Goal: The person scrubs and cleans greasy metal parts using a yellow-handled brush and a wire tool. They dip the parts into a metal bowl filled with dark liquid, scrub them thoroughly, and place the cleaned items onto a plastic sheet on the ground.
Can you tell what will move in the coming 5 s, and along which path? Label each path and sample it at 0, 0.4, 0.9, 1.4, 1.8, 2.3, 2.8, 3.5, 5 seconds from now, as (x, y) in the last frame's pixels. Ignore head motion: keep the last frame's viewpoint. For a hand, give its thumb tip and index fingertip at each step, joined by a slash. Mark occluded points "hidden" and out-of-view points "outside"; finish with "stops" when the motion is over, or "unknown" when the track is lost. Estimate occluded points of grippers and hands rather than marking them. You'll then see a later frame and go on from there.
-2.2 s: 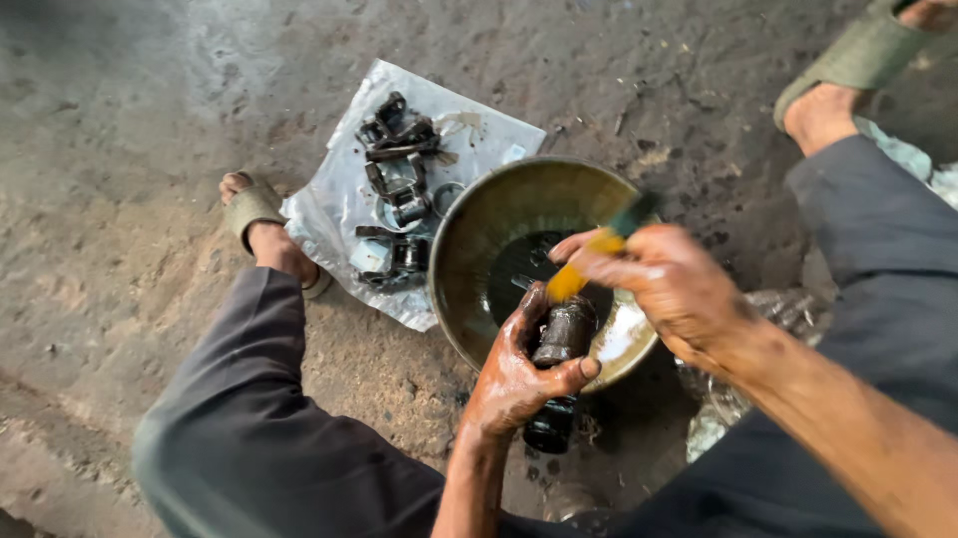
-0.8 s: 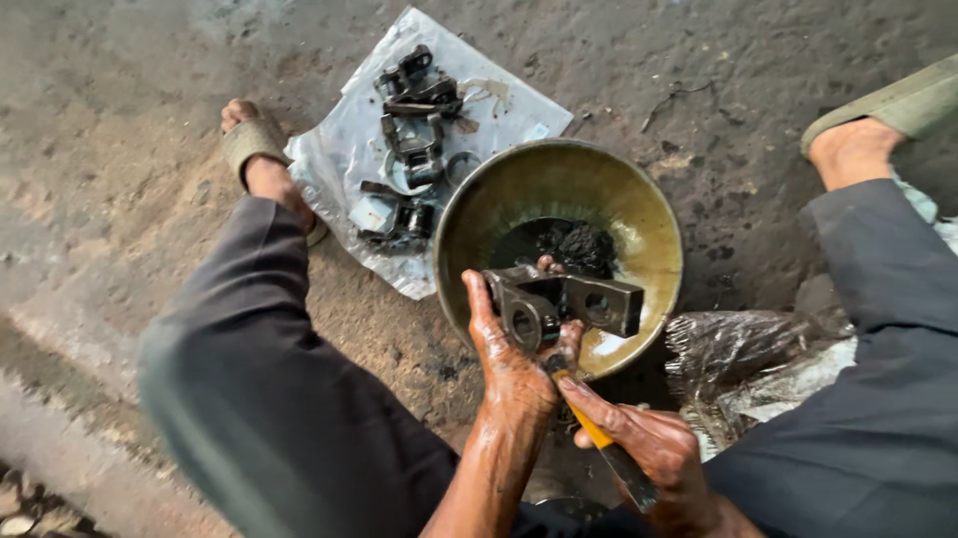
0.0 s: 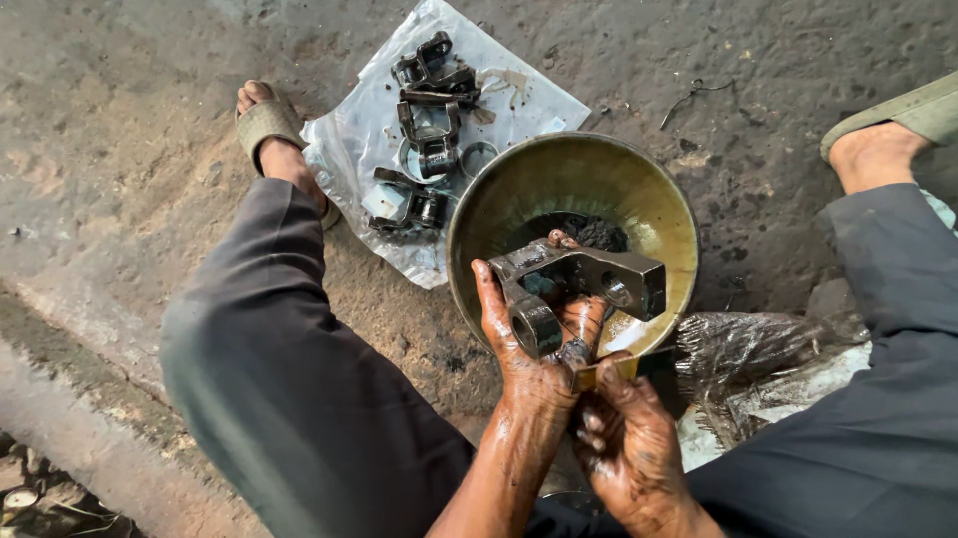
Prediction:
forked metal rocker arm: (572, 288) (569, 288) (564, 289) (577, 281) (586, 281) (585, 275) (576, 267) (583, 271) (561, 287)
yellow-handled scraper blade: (614, 371) (639, 357) (658, 320) (648, 314) (636, 336) (637, 332) (632, 351) (654, 303) (600, 381)
left hand: (474, 264)/(540, 238) (515, 268)/(546, 243) (460, 268)/(545, 244) (472, 251)/(551, 230) (487, 251)/(572, 246) (479, 254)/(570, 246) (471, 266)/(556, 247) (498, 252)/(585, 245) (482, 265)/(538, 245)
right hand: (613, 370)/(607, 371) (617, 362)/(618, 360) (652, 317)/(636, 351) (624, 325)/(625, 355) (620, 354)/(602, 360) (631, 339)/(608, 322) (630, 353)/(616, 374) (639, 305)/(632, 322) (587, 396)/(584, 417)

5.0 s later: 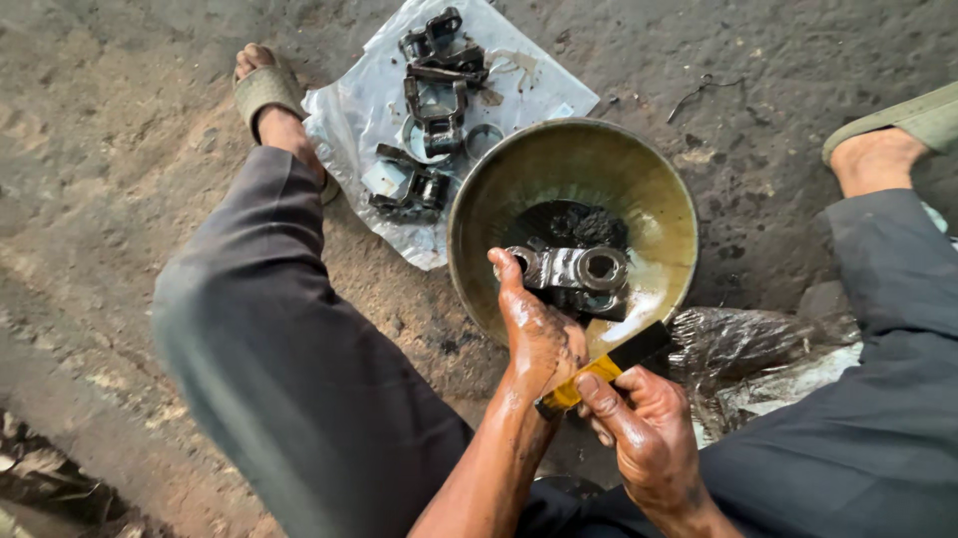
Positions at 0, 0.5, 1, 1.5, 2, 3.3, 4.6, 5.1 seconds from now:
forked metal rocker arm: (569, 276) (570, 268) (570, 263) (566, 254) (489, 250) (616, 270) (683, 250) (677, 244)
yellow-handled scraper blade: (603, 371) (586, 402) (605, 397) (626, 365) (585, 280) hidden (594, 297) (594, 297)
left hand: (492, 249)/(547, 233) (491, 250)/(542, 232) (489, 247)/(540, 228) (484, 238)/(541, 223) (405, 236)/(455, 216) (601, 277)/(640, 200) (433, 182)/(410, 142) (537, 309)/(522, 286)
right hand: (590, 385)/(585, 406) (577, 414)/(566, 420) (613, 407)/(595, 390) (648, 352)/(624, 361) (581, 282)/(589, 293) (622, 267)/(621, 271) (714, 228)/(687, 220) (719, 235)/(685, 212)

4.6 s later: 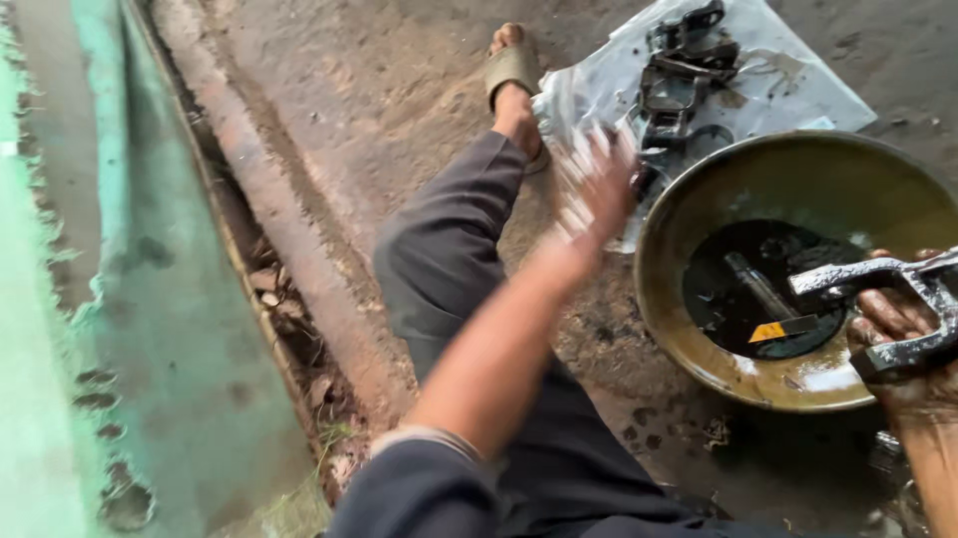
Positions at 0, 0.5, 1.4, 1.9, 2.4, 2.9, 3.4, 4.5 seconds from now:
forked metal rocker arm: (891, 306) (887, 296) (746, 288) (717, 273) (714, 268) (709, 267) (714, 285) (755, 324)
dark steel wool scrubber: (812, 253) (812, 253) (812, 253) (812, 253) (812, 253) (756, 245) (818, 242) (671, 262)
left hand: (624, 169)/(618, 127) (690, 313)/(679, 290) (679, 224)/(745, 237) (663, 197)/(713, 209) (652, 205)/(719, 224) (648, 215)/(705, 222) (663, 226)/(711, 238) (718, 261)/(785, 265)
right hand: (945, 294)/(910, 275) (951, 298)/(911, 264) outside/(893, 208) outside (833, 267)/(842, 240) (785, 325)/(749, 278) (836, 285)/(817, 255) (778, 289)/(768, 287)

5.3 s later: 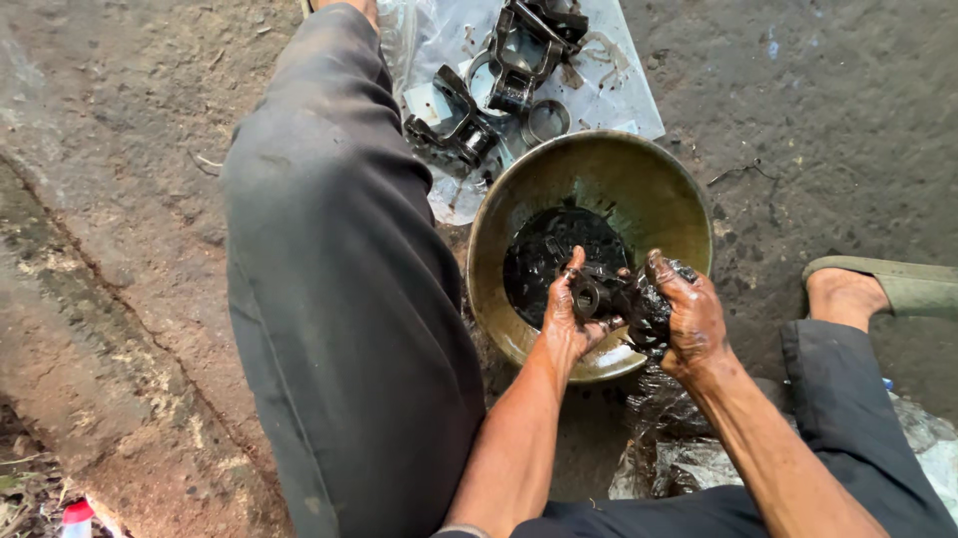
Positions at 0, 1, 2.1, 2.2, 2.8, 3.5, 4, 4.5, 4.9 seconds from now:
forked metal rocker arm: (602, 296) (612, 300) (630, 291) (616, 288) (597, 303) (594, 276) (588, 273) (596, 281) (578, 293)
dark steel wool scrubber: (653, 303) (664, 320) (784, 264) (757, 256) (708, 262) (682, 285) (666, 296) (647, 275) (650, 256)
left hand: (574, 247)/(610, 263) (587, 251)/(610, 269) (612, 228)/(646, 223) (613, 226)/(647, 223) (603, 240)/(621, 250) (586, 221)/(571, 226) (578, 222)/(554, 228) (600, 222)/(567, 228) (581, 239)/(581, 254)
right hand: (658, 250)/(633, 265) (600, 316)/(611, 312) (683, 297)/(682, 261) (656, 291)/(652, 253) (640, 307)/(630, 287) (598, 302)/(621, 291) (612, 257)/(626, 250) (595, 265)/(612, 261) (597, 253)/(590, 264)

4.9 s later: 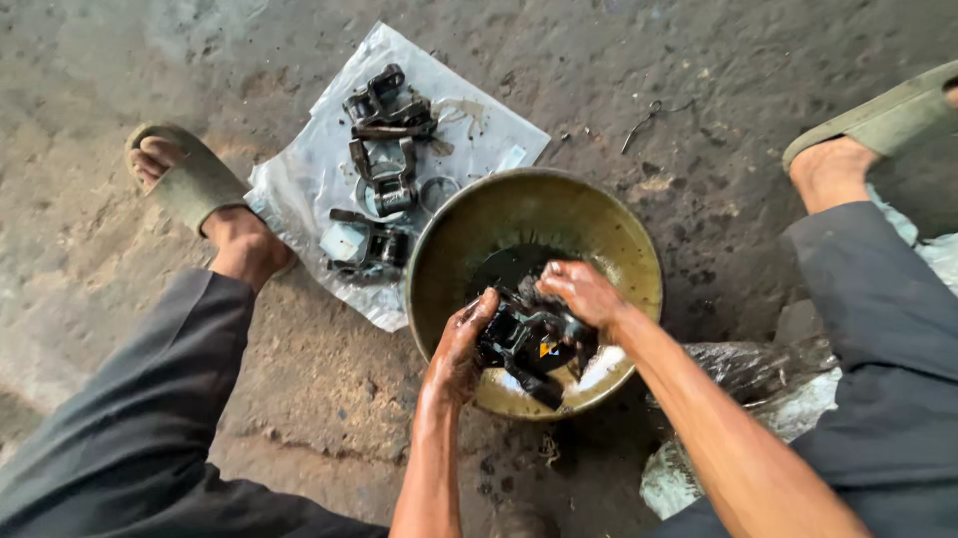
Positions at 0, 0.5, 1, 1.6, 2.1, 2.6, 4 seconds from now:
forked metal rocker arm: (519, 344) (521, 364) (490, 336) (495, 333) (502, 332) (494, 330) (543, 350)
dark steel wool scrubber: (542, 293) (506, 276) (526, 269) (537, 260) (529, 264) (542, 279) (535, 363)
left hand: (489, 297)/(512, 302) (468, 313)/(511, 333) (446, 304)/(480, 312) (446, 301)/(487, 313) (447, 303)/(488, 311) (432, 305)/(483, 302) (510, 315)/(535, 308)
right hand: (542, 282)/(544, 293) (503, 273)/(509, 270) (558, 288)/(520, 268) (551, 291)/(504, 273) (560, 282)/(518, 269) (585, 291)/(543, 287) (521, 337)/(509, 336)

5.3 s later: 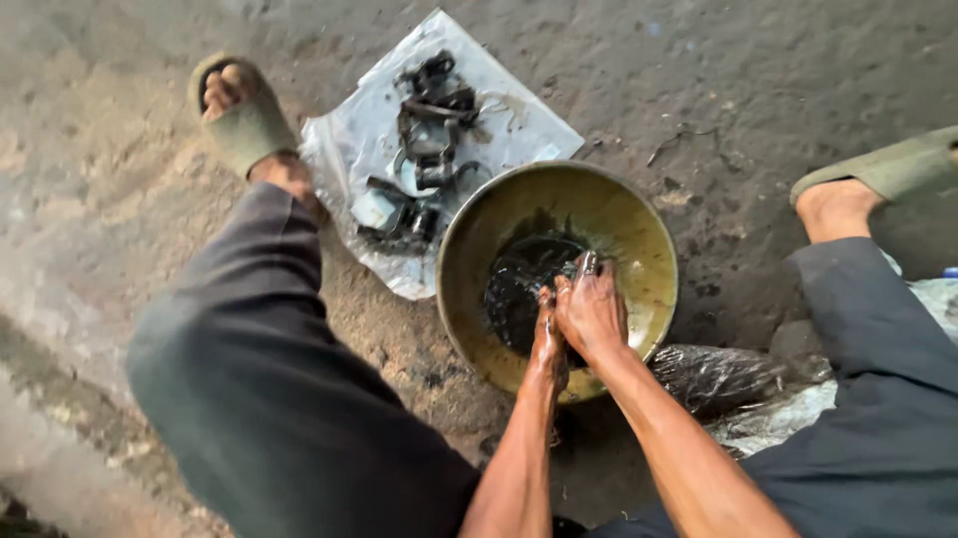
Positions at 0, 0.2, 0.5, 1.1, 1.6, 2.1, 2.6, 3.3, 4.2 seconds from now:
forked metal rocker arm: (564, 311) (544, 308) (545, 315) (545, 314) (553, 314) (552, 311) (548, 303) stops
dark steel wool scrubber: (588, 276) (577, 298) (573, 282) (570, 308) (586, 320) (585, 311) (622, 314) (619, 306) (595, 319)
left hand: (541, 295)/(576, 294) (522, 297)/(536, 287) (519, 305)/(536, 298) (512, 296)/(536, 288) (520, 288)/(544, 291) (522, 286)/(543, 291) (512, 281)/(543, 277) (511, 277)/(557, 281) (517, 293)/(546, 279)
right hand: (559, 286)/(574, 293) (554, 312)/(567, 305) (559, 282)/(574, 275) (555, 310)/(567, 300) (586, 326)/(566, 305) (582, 326)/(568, 301) (632, 294)/(614, 286) (608, 307)/(607, 301) (587, 263)/(574, 293)

